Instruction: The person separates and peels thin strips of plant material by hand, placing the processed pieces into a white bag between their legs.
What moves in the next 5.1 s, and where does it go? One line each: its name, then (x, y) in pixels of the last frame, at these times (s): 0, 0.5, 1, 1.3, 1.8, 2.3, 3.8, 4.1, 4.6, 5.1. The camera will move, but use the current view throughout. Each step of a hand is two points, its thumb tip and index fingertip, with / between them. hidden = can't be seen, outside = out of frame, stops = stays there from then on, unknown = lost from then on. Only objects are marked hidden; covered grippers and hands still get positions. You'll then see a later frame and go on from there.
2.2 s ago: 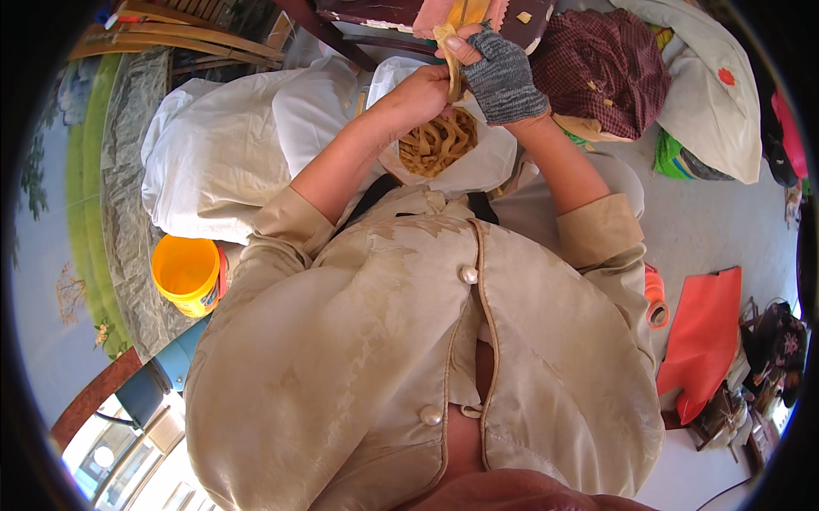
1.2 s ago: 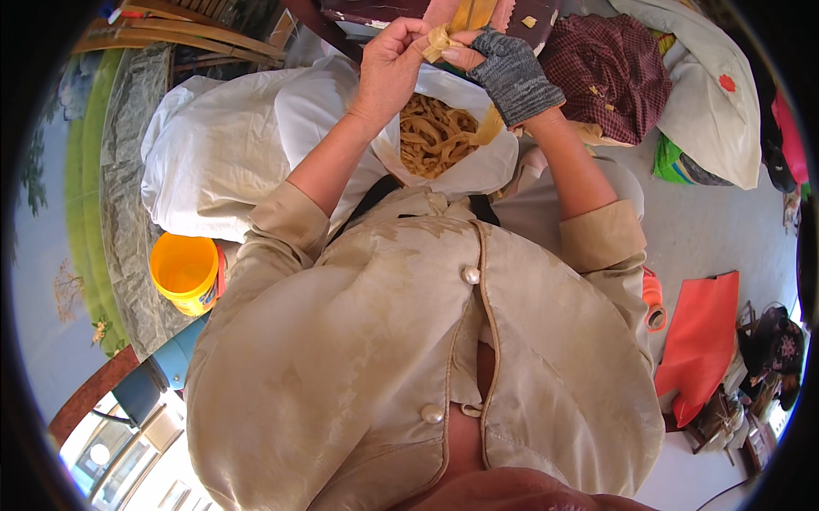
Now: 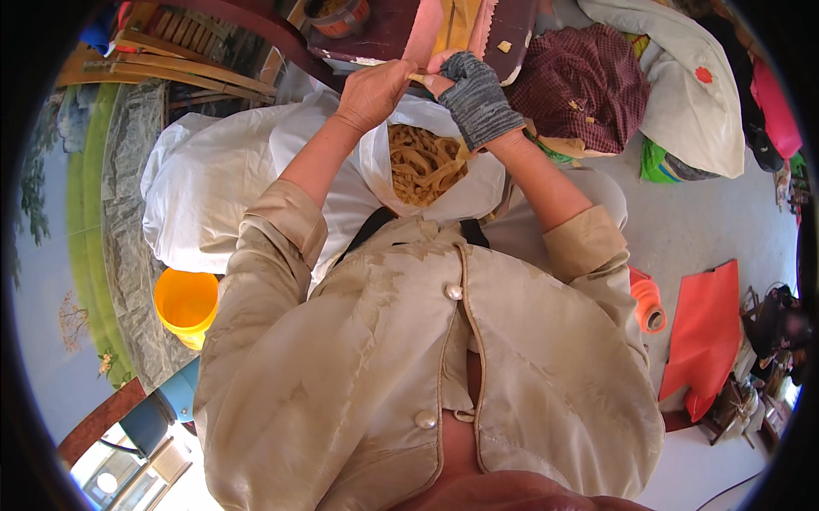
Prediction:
long tan strip: (418, 78) (485, 106) (492, 127) (454, 155) (436, 101) (428, 91) (456, 140) (403, 93) (472, 117) (474, 123)
left hand: (410, 78)/(412, 70) (428, 27)/(433, 30) (427, 48)/(421, 46) (439, 103)/(455, 119) (439, 113)/(447, 120) (412, 77)/(423, 66) (425, 101)/(429, 78) (394, 92)/(393, 85) (424, 36)/(431, 36) (432, 32)/(434, 28)
right hand: (428, 77)/(436, 69) (463, 30)/(471, 33) (465, 45)/(470, 43) (433, 87)/(437, 75) (431, 76)/(434, 73) (423, 80)/(431, 92) (425, 85)/(437, 88) (411, 97)/(419, 89) (462, 41)/(475, 40) (463, 36)/(478, 28)

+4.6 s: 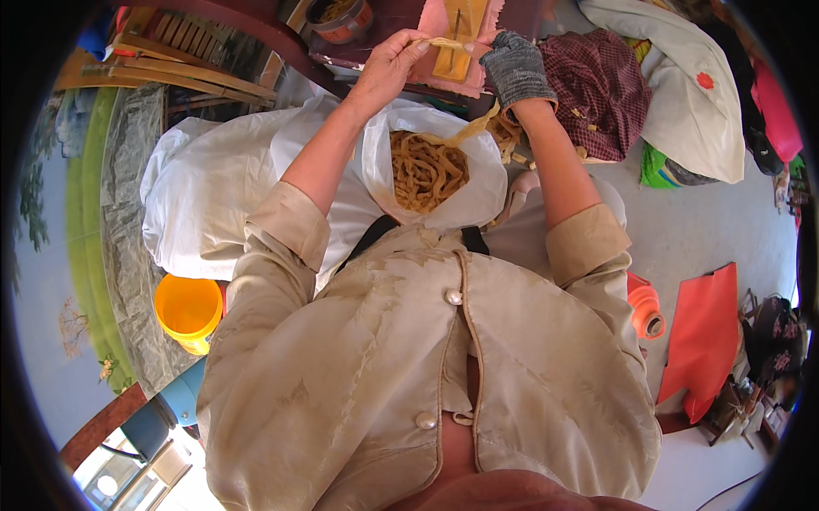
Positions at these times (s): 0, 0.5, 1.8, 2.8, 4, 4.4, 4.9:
long tan strip: (476, 126) (477, 132) (439, 115) (451, 85) (483, 133) (477, 124) (463, 135)
left hand: (428, 44)/(435, 44) (436, 39)/(438, 34) (418, 98)/(429, 84) (431, 88)/(432, 81) (428, 56)/(434, 52) (430, 32)/(434, 33) (429, 80)/(422, 67)
right hand: (467, 50)/(479, 48) (467, 43)/(482, 36) (433, 98)/(428, 115) (467, 56)/(458, 68) (454, 58)/(465, 78) (468, 53)/(470, 53) (460, 72)/(464, 63)

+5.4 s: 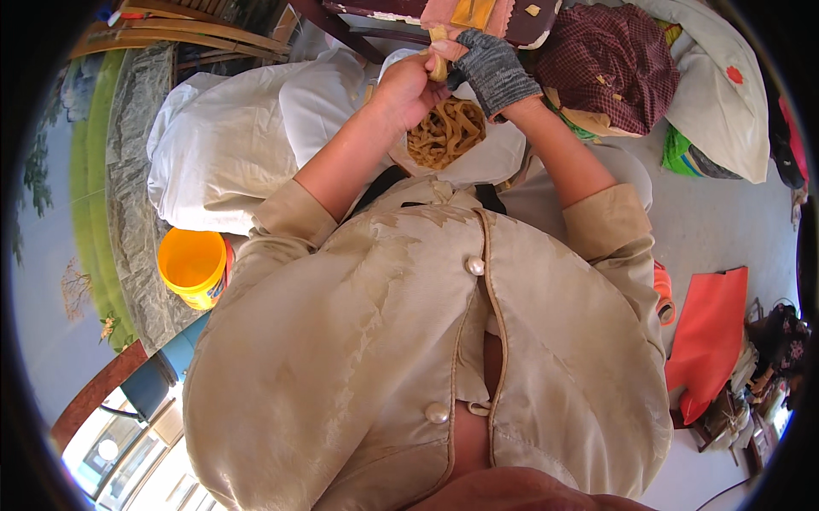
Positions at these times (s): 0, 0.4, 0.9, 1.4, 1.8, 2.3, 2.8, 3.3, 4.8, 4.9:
long tan strip: (439, 64) (443, 74) (463, 116) (491, 98) (508, 83) (488, 102) (487, 110) (498, 70) (460, 77) (456, 67)
left hand: (438, 55)/(449, 57) (420, 40)/(441, 23) (444, 31)/(457, 22) (444, 30)/(444, 21) (445, 12)/(447, 7) (440, 61)/(449, 43) (429, 31)/(437, 17) outside (421, 42)/(445, 25) (425, 42)/(445, 27)
right hand: (437, 45)/(442, 53) (454, 21)/(440, 32) (453, 46)/(458, 32) (462, 19)/(455, 30) outside/(530, 2) (443, 50)/(454, 60) (445, 34)/(461, 45) (487, 1)/(499, 8) (449, 40)/(434, 60) (442, 38)/(435, 60)

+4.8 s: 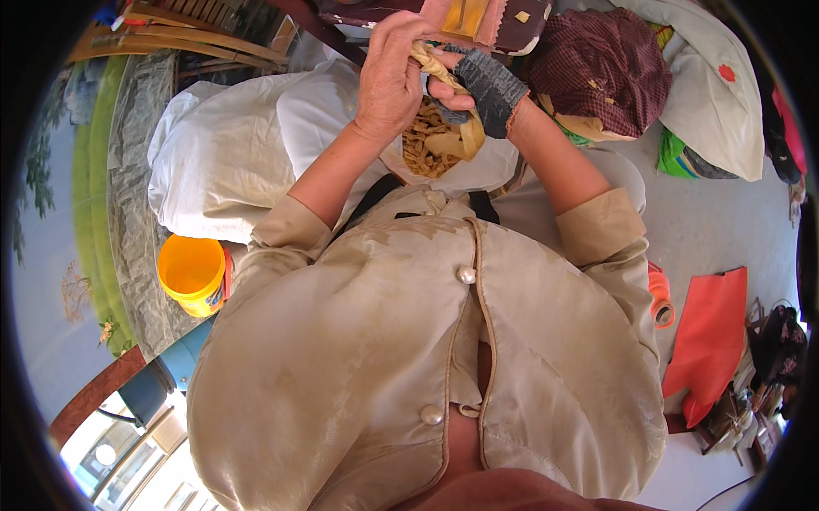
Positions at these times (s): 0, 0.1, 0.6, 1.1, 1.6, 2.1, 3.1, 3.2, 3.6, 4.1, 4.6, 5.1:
long tan strip: (450, 83) (447, 74) (428, 49) (462, 44) (446, 51) (475, 125) (499, 107) (495, 109) (458, 99) (446, 67) (434, 49) (430, 49)
left hand: (412, 51)/(434, 33) (416, 50)/(434, 35) (425, 38)/(425, 30) (432, 36)/(437, 30) (416, 43)/(416, 11) (427, 39)/(425, 32) (442, 20)/(442, 25) (434, 26)/(427, 20) (430, 56)/(448, 63) (437, 66)/(445, 59) (422, 48)/(435, 38) (421, 39)/(423, 31)
right hand: (439, 47)/(425, 68) (432, 46)/(427, 68) (440, 63)/(437, 48) (480, 14)/(467, 37) (453, 37)/(462, 41) (438, 35)/(446, 29) (487, 18)/(496, 10) (486, 22)/(495, 14) (439, 62)/(447, 49) (451, 49)/(456, 46) (433, 70)/(436, 53) (436, 48)/(432, 52)

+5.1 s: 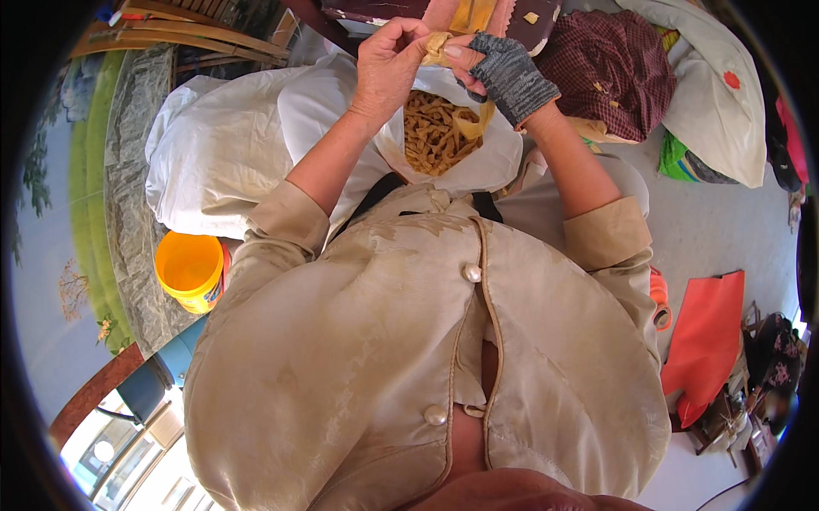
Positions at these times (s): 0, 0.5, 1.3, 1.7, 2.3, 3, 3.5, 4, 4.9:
long tan strip: (438, 49) (505, 90) (423, 67) (488, 102) (501, 78) (493, 81) (487, 105) (472, 31) (484, 75)
small knotted tan strip: hidden hidden hidden hidden hidden (441, 14) (439, 3) (426, 3) outside
left hand: (429, 38)/(431, 30) (458, 48)/(460, 45) (413, 61)/(420, 51) (430, 21)/(440, 20) outside (432, 8)/outside (450, 17)/(447, 18) (447, 6)/(450, 10) (455, 1)/(457, 6)
right hand: (444, 49)/(439, 52) outside/(522, 16) (425, 69)/(441, 83) (465, 30)/(475, 34) (488, 0)/(499, 5) (481, 14)/(479, 25) (457, 31)/(458, 48) (446, 36)/(458, 53) (476, 12)/(477, 16)

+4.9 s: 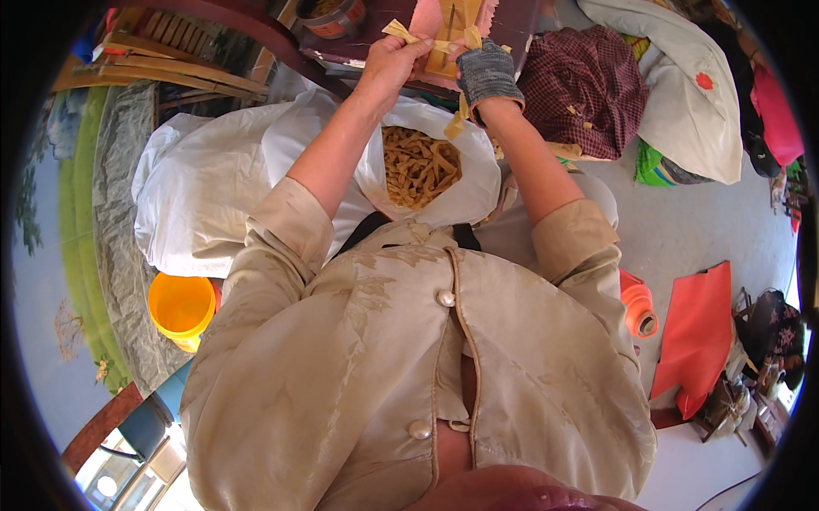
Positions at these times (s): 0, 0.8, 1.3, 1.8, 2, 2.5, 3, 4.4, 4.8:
long tan strip: (461, 112) (492, 122) (553, 119) (609, 121) (575, 131) (444, 152) (413, 147) (372, 143) (382, 180)
small knotted tan strip: (409, 37) (408, 78) hidden hidden hidden hidden hidden hidden hidden
left hand: (430, 40)/(433, 44) (422, 78)/(417, 93) (626, 303)/(657, 295) (558, 316)/(578, 315) (505, 190)/(523, 186) (450, 153)/(467, 191) (431, 147)/(448, 137) (372, 124)/(385, 124) (349, 158)/(366, 161)
right hand: (450, 48)/(452, 51) (510, 51)/(518, 52) (523, 58)/(535, 64) (571, 57)/(581, 70) (571, 52)/(574, 69) (451, 159)/(452, 145) (418, 160)/(421, 151) (386, 168)/(416, 136) (443, 187)/(456, 166)

